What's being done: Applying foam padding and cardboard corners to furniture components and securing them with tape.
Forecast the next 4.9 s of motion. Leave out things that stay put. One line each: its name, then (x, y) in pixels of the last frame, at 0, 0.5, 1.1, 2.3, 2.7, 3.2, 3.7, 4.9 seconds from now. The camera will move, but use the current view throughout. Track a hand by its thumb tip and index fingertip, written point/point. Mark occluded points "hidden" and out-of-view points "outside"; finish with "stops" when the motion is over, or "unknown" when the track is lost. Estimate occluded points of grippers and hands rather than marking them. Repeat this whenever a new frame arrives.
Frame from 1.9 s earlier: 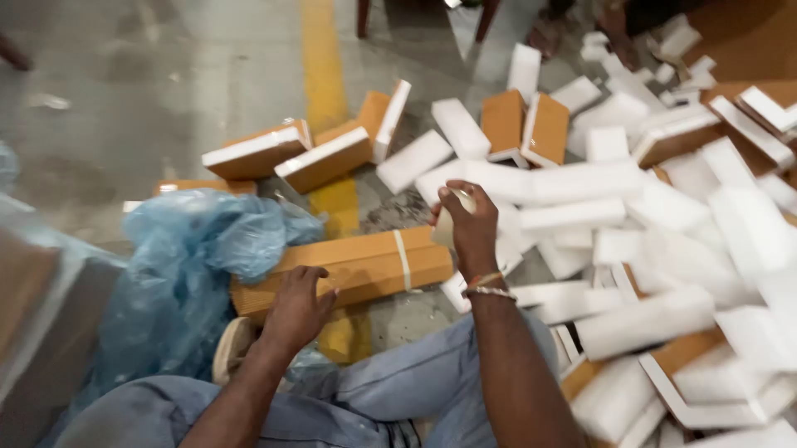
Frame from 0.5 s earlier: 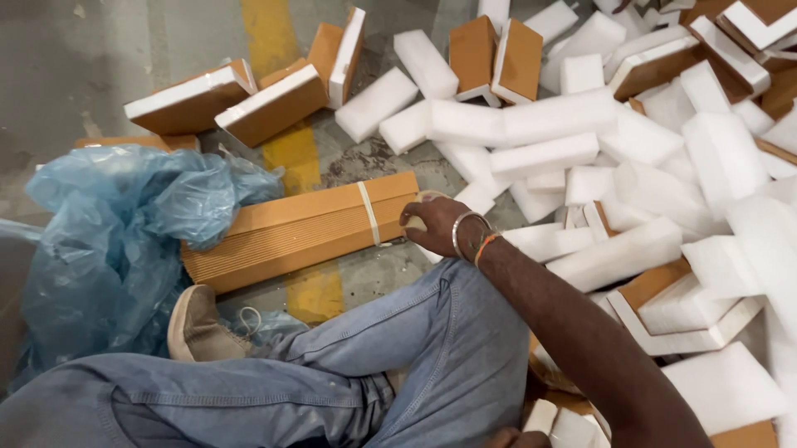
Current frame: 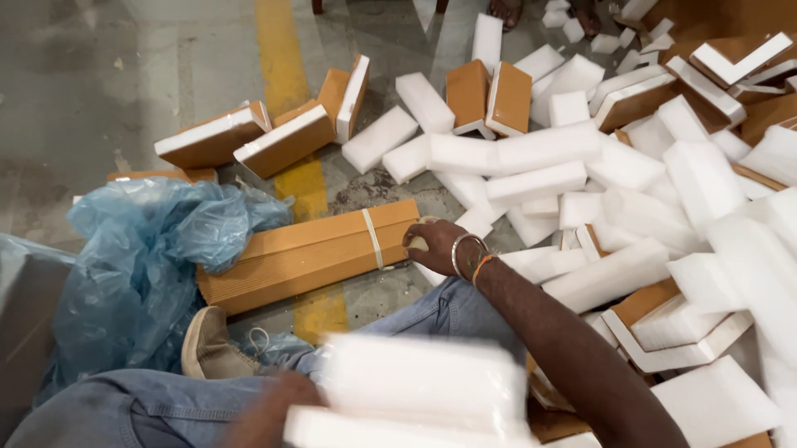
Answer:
roll of clear packing tape: (422, 238) (420, 245) (433, 245) (432, 235) (495, 211) (498, 234) (505, 231) hidden
foam-lined cardboard corner protector: (417, 396) (334, 170) hidden hidden hidden hidden hidden hidden
foam-lined cardboard corner protector: (156, 178) (156, 178) (156, 178) (156, 187) (156, 191) (168, 194) (111, 158) (308, 216)
white foam block: (468, 229) (468, 229) (468, 229) (468, 229) (468, 229) (468, 229) (449, 239) (375, 245)
left hand: (299, 445)/(271, 411) (374, 245)/(374, 246) (366, 301)/(356, 270) (174, 228)/(175, 225) (164, 202)/(141, 189) (166, 221)/(136, 225) (105, 191)/(57, 176) (320, 233)/(294, 203)
right hand: (410, 253)/(410, 243) (419, 257)/(418, 251) (422, 254)/(423, 246) (419, 240)/(420, 232) (464, 213)/(469, 205) (439, 236)/(484, 222) (452, 231)/(496, 216) (395, 219)/(376, 214)

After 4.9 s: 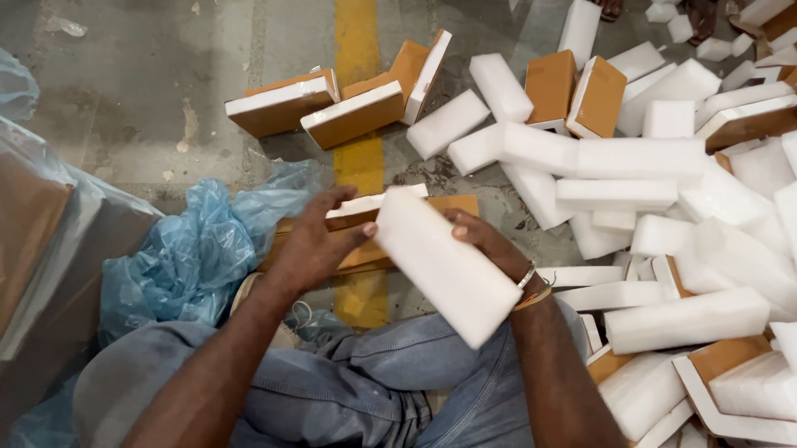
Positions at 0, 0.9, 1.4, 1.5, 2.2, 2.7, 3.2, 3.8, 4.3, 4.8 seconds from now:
roll of clear packing tape: hidden (476, 241) (447, 230) (439, 227) (439, 214) (452, 232) (456, 208) (445, 207) (440, 211) (436, 208)
white foam block: (443, 265) (388, 237) (378, 239) (373, 240) (376, 240) (384, 242) (382, 235) (377, 234) stops
left hand: (374, 228)/(349, 191) (334, 243)/(319, 228) (332, 239)/(314, 237) (328, 239)/(310, 236) (334, 240)/(315, 240) (325, 224)/(321, 238) (336, 247)/(321, 237) (337, 245)/(327, 241) (340, 245)/(329, 238) (340, 236)/(324, 235)
right hand: (458, 227)/(434, 216) (460, 220)/(461, 213) (427, 235)/(443, 218) (421, 235)/(436, 219) (423, 219)/(435, 208) (440, 203)/(450, 211) (432, 219)/(447, 202) (426, 219)/(443, 196) (421, 219)/(434, 204) (419, 217)/(434, 202)

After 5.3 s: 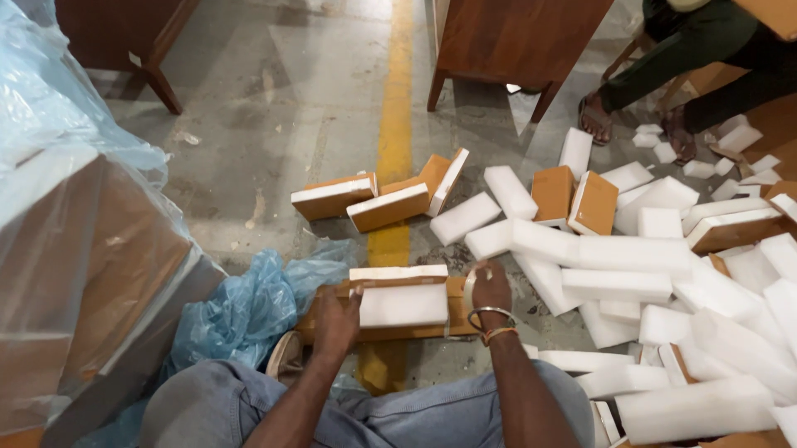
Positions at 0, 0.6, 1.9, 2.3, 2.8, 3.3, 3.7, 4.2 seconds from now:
roll of clear packing tape: (473, 290) (408, 322) (453, 294) (451, 296) (459, 301) (471, 303) hidden hidden
foam-lined cardboard corner protector: (398, 276) (397, 276) (395, 281) (395, 279) (393, 274) (382, 278) (380, 307) (388, 310)
white foam block: (402, 306) (391, 295) (396, 309) (401, 308) (398, 306) (392, 313) (396, 346) (401, 357)
left hand: (363, 293)/(341, 294) (390, 296)/(389, 297) (343, 297)/(342, 309) (368, 287)/(352, 296) (368, 280)/(365, 288) (361, 291)/(361, 288) (346, 329)/(353, 315) (355, 335)/(366, 331)
right hand: (480, 268)/(479, 266) (395, 307)/(406, 268) (439, 291)/(449, 289) (439, 288)/(444, 281) (438, 281)/(443, 276) (463, 273)/(460, 278) (462, 291)/(468, 310) (477, 312)/(468, 336)

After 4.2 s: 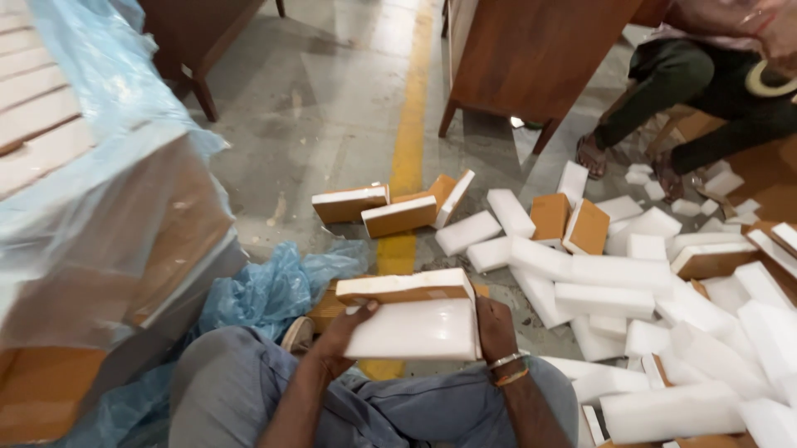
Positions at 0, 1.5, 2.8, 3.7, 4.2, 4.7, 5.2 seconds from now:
roll of clear packing tape: hidden (458, 398) (427, 337) (370, 365) (401, 360) (406, 337) (410, 316)
foam-lined cardboard corner protector: (403, 287) (405, 321) (387, 354) (373, 366) (386, 384) (407, 353) (427, 321)
white foam block: (411, 330) (415, 369) (360, 324) (336, 338) (354, 330) hidden hidden
left hand: (375, 302)/(382, 306) (393, 425)/(394, 381) (389, 360)/(346, 331) (371, 370)/(337, 336) (375, 371)/(359, 341) unknown
right hand: (480, 296)/(471, 318) (488, 334)/(473, 350) (461, 296)/(444, 296) (393, 326)/(374, 320) (424, 323)/(404, 320) outside outside

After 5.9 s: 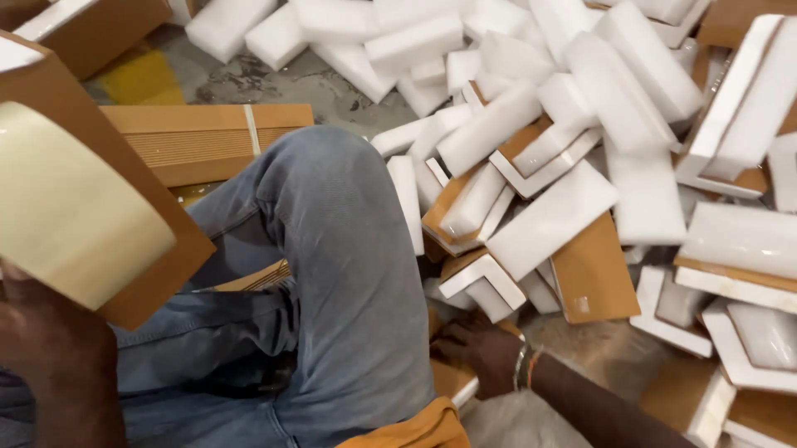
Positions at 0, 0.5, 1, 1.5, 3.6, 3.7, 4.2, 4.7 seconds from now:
roll of clear packing tape: (75, 205) (32, 289) outside (44, 229) outside (171, 63) outside hidden
foam-lined cardboard corner protector: (106, 187) (85, 271) (20, 256) (19, 255) (326, 210) (303, 227) (184, 257) (185, 337)
white foam block: hidden hidden outside outside (13, 114) (8, 175) hidden hidden
foam-lined cardboard corner protector: (453, 377) (475, 353) (548, 74) (126, 107) hidden hidden (308, 179) (308, 179)
left hand: (100, 257)/(62, 224) (105, 277)/(88, 262) outside (17, 271)/outside (242, 219)/(126, 129) (214, 254)/(143, 177) outside/(54, 271) outside
right hand: (475, 397)/(432, 351) (514, 378)/(470, 325) (574, 107)/(575, 85) (222, 89)/(203, 44) (400, 318)/(396, 306) (398, 295)/(399, 288) (425, 271)/(426, 267) (426, 269)/(424, 262)

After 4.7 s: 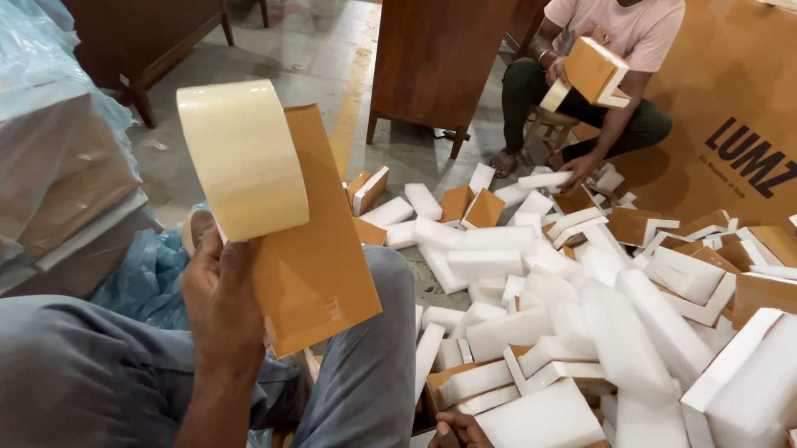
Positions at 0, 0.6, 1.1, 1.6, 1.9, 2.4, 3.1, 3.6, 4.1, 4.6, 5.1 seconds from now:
roll of clear packing tape: (243, 159) (318, 176) (261, 194) (322, 203) (298, 195) (343, 249) (313, 278) (283, 287) (274, 327) (268, 321) (283, 342)
foam-lined cardboard corner protector: (305, 243) (338, 256) (286, 267) (319, 275) (314, 269) (322, 297) (280, 306) (265, 280) (252, 268) (245, 264) (254, 286)
white foam block: hidden (265, 206) (213, 225) (261, 241) (255, 229) (285, 269) (257, 284) (233, 275) (210, 266) (199, 266) (271, 336)
left hand: (239, 228)/(260, 219) (293, 238)/(300, 231) (243, 257)/(252, 253) (291, 258)/(288, 258) (279, 254)/(291, 252) (307, 281)/(293, 281) (279, 294)/(255, 288) (256, 278)/(237, 281) (222, 262)/(238, 267) (214, 264)/(238, 263) (197, 288)/(229, 279)
right hand: (442, 422)/(444, 418) (463, 424)/(463, 420) (471, 431)/(467, 427) (508, 442)/(505, 442) (490, 447)/(486, 444) (470, 441)/(467, 442) (330, 243)/(316, 247) (294, 253)/(287, 258) (278, 303)/(273, 310) (267, 297)/(265, 306) (271, 330)/(272, 330)

